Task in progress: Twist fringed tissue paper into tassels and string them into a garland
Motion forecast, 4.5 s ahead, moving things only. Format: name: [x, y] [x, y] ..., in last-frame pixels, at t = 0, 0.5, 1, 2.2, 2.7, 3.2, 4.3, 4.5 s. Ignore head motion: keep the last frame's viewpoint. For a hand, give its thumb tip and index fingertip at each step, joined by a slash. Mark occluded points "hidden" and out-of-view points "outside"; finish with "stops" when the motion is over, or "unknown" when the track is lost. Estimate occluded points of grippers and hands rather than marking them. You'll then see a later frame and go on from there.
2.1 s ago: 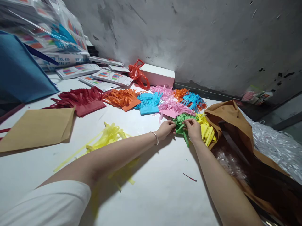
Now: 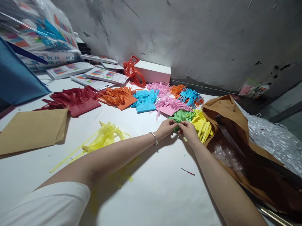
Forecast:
stack of folded green fringed tissue: [181, 119] [181, 120] [182, 119] hidden [192, 104] [196, 111] [193, 115] [193, 115]
right hand: [177, 122]/[177, 123] [183, 126]/[182, 127] [178, 129]/[179, 126] unknown

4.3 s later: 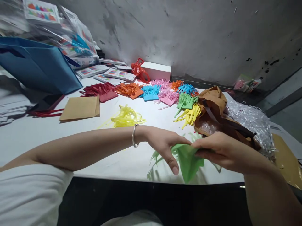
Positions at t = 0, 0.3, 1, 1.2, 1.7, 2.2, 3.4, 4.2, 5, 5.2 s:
green fringed tissue sheet: [188, 160] [188, 167] [170, 155] [161, 160] [156, 159] [161, 158] [161, 158] [163, 156] [164, 156] [160, 157]
left hand: [175, 175]/[193, 161] [159, 184]/[175, 209] [133, 133]/[135, 134] [125, 158]/[142, 146] [146, 164]/[146, 153] [149, 167]/[150, 172] [154, 174]/[154, 168] [151, 151]/[150, 157] [155, 160]/[156, 162] [141, 153]/[144, 155]
right hand: [196, 154]/[190, 158] [202, 154]/[196, 155] [193, 169]/[179, 158] [167, 172]/[161, 162] [167, 175]/[163, 165] [167, 177]/[162, 168] [161, 170]/[159, 173] [171, 155]/[173, 160] [166, 163]/[164, 161] [168, 164]/[165, 162]

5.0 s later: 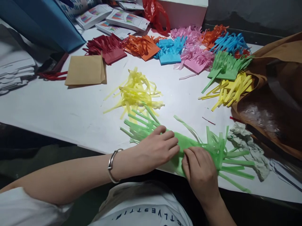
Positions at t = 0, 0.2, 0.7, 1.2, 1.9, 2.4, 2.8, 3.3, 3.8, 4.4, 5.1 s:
green fringed tissue sheet: [183, 146] [178, 145] [182, 149] [179, 152] [184, 155] [184, 154] [182, 152] [185, 155] [182, 152] [181, 156] [186, 154]
left hand: [171, 150]/[172, 151] [153, 135]/[157, 138] [167, 150]/[172, 145] [161, 141]/[158, 130] [173, 154]/[170, 155] [174, 144]/[169, 146] [173, 151]/[178, 155] [169, 149]/[171, 154] [176, 147]/[172, 151] [173, 155]/[174, 158] [174, 146]/[171, 150]
right hand: [186, 154]/[183, 151] [188, 156]/[184, 152] [187, 158]/[185, 156] [191, 167]/[182, 159] [193, 167]/[190, 164] [197, 157]/[195, 154] [185, 159]/[183, 154] [196, 164]/[192, 164] [187, 160]/[182, 157] [191, 168]/[183, 160] [199, 161]/[193, 156]

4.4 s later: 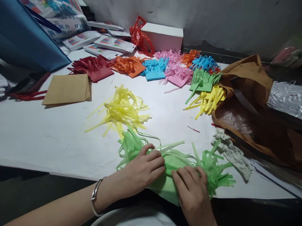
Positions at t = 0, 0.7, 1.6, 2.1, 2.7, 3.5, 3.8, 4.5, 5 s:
green fringed tissue sheet: [170, 169] [174, 166] [171, 167] [172, 169] [175, 170] outside [249, 210] [246, 197] [238, 185]
green fringed tissue sheet: [167, 184] [167, 184] [167, 184] [167, 184] [167, 184] [175, 142] stops
left hand: [161, 170]/[163, 173] [163, 159]/[160, 164] [163, 165]/[167, 166] [162, 165]/[163, 170] [170, 170]/[165, 175] [161, 153]/[167, 149] [271, 210]/[235, 195] [252, 180]/[244, 186] [245, 129]/[245, 132]
right hand: [180, 181]/[171, 174] [187, 172]/[181, 167] [177, 174]/[171, 171] [186, 172]/[181, 172] [181, 174]/[174, 170] outside [277, 215]/[247, 191] [249, 185]/[249, 170] [261, 186]/[243, 183]

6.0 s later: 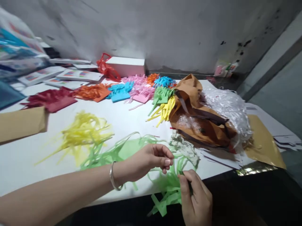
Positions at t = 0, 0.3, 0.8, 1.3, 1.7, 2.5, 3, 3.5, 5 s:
green fringed tissue sheet: [171, 184] [153, 194] [145, 198] [144, 197] [145, 195] [87, 191] [33, 154] stops
green fringed tissue sheet: [131, 151] [131, 151] [131, 151] [131, 151] [131, 151] [131, 151] [132, 155] [126, 165] [136, 169]
left hand: [174, 163]/[171, 160] [141, 180]/[140, 177] [124, 200]/[127, 199] [122, 194]/[125, 196] [118, 201]/[120, 204] [16, 165]/[18, 168] [121, 186]/[130, 167] [94, 168]/[93, 156] [124, 162]/[119, 170]
right hand: [183, 179]/[179, 179] [147, 189]/[142, 191] [132, 202]/[131, 217] [132, 200]/[127, 208] [125, 206]/[122, 204] [129, 186]/[126, 168] [127, 180]/[125, 166] [134, 184]/[133, 170] [141, 165]/[140, 160]

